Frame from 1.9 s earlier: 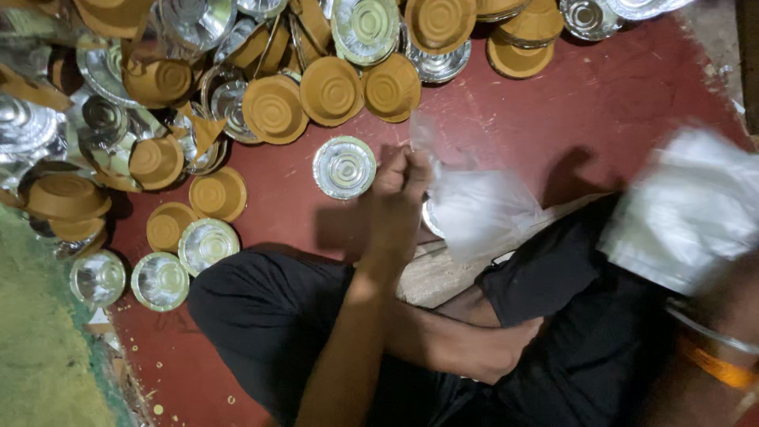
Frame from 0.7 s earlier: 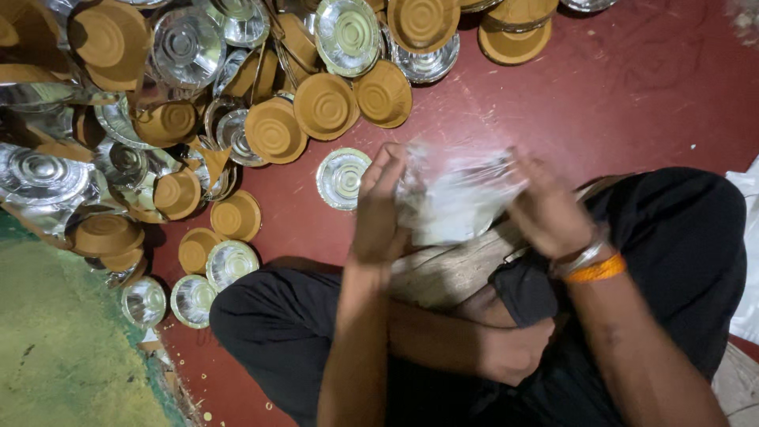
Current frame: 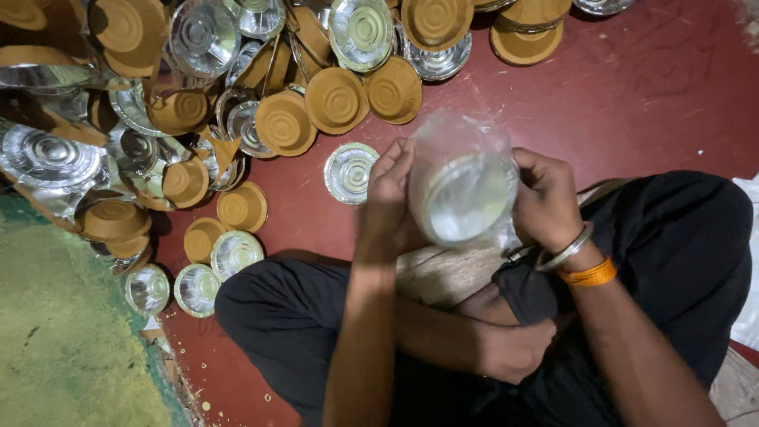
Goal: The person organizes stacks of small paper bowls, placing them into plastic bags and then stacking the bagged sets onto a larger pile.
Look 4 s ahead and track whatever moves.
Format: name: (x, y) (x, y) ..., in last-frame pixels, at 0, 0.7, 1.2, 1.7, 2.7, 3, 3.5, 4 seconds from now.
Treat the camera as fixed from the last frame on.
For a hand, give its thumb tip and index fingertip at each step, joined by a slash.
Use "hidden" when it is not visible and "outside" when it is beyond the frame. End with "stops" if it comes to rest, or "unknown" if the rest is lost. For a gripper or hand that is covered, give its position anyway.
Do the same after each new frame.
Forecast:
clear plastic bag: (463, 178) (464, 180) (460, 190) (473, 194) (483, 208) (466, 212) (464, 207) (500, 207)
short stack of foil-lined paper bowls: (466, 199) (466, 177) (462, 204) (468, 206) (483, 221) (465, 218) (464, 214) (499, 210)
left hand: (407, 149)/(421, 146) (459, 199)/(439, 180) (469, 181)/(453, 174) (466, 171)/(458, 176) (475, 173)/(463, 184) (453, 187)/(442, 177) (456, 169)/(446, 170) (461, 160)/(453, 164)
right hand: (497, 176)/(494, 155) (483, 189)/(504, 140) (480, 194)/(468, 182) (460, 217)/(454, 197) (481, 179)/(471, 165) (471, 197)/(463, 185) (476, 188)/(470, 171) (493, 211)/(498, 159)

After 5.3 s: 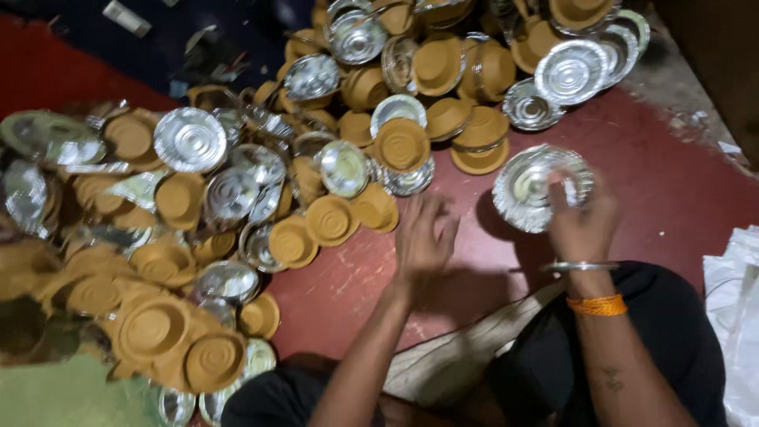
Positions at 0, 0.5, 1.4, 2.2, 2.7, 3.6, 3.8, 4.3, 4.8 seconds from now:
silver foil bowl with bowls nested under it: (541, 187) (590, 170) (517, 186) (474, 134) (496, 71) (519, 178) (638, 79) (574, 99) (515, 205)
brown paper bowl: hidden hidden (443, 261) (439, 289) (439, 289) (439, 289) (439, 289) (439, 289) (435, 296)
left hand: (456, 218)/(449, 200) (524, 101)/(519, 46) (458, 284)/(424, 230) (409, 250)/(409, 239) (416, 232)/(414, 223) (422, 233)/(420, 227) (417, 233)/(416, 227) (401, 229)/(398, 223) (432, 312)/(427, 272)
right hand: (546, 176)/(558, 166) (612, 139)/(621, 133) (540, 177)/(544, 165) (493, 115)/(497, 98) (503, 50)/(518, 27) (524, 167)/(523, 151) (627, 95)/(670, 48) (575, 106)/(601, 78) (511, 209)/(512, 210)

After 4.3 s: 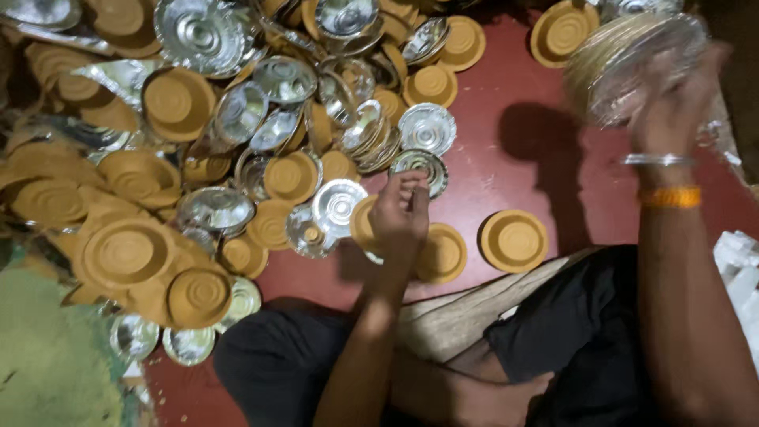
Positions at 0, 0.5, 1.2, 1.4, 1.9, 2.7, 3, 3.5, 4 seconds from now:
silver foil bowl with bowls nested under it: (637, 69) (536, 180) (507, 183) (497, 184) (455, 210) (436, 221) (438, 231) (501, 173) (424, 210)
small brown paper bowl: (366, 223) (366, 223) (421, 217) (418, 206) hidden hidden hidden hidden hidden
shiny silver foil bowl: (310, 231) (310, 231) (310, 231) (310, 231) (297, 244) hidden hidden hidden hidden
small nested bunch of foil bowls: (371, 135) (371, 135) (371, 135) (371, 135) (371, 135) (371, 135) (371, 135) (397, 181) (405, 225)
left hand: (425, 184)/(422, 176) (435, 275)/(438, 234) (440, 246)/(416, 183) (444, 225)/(409, 193) (342, 223)/(304, 204) (376, 213)/(373, 206) (362, 189)/(367, 197) (377, 192)/(368, 186) (370, 214)/(372, 215)
right hand: (641, 76)/(678, 48) (538, 181)/(538, 182) (523, 175)/(522, 165) (517, 186)/(506, 187) (459, 195)/(472, 168) (456, 207)/(445, 201) (435, 226)/(439, 186) (511, 162)/(518, 138) (438, 212)/(429, 189)

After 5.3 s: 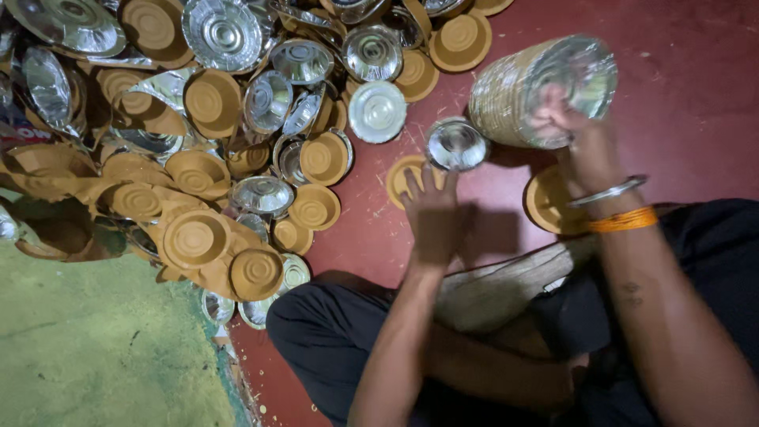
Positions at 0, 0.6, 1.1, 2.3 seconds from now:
silver foil bowl with bowls nested under it: (543, 93) (509, 123) (497, 149) (584, 91)
small ochre paper bowl: (412, 180) (431, 178) hidden hidden
left hand: (474, 206)/(452, 169) (442, 192)/(411, 168) (402, 145)/(411, 158) (493, 200)/(458, 158)
right hand: (548, 118)/(569, 82) (527, 123)/(509, 127) (502, 149)/(489, 146) (627, 90)/(584, 77)

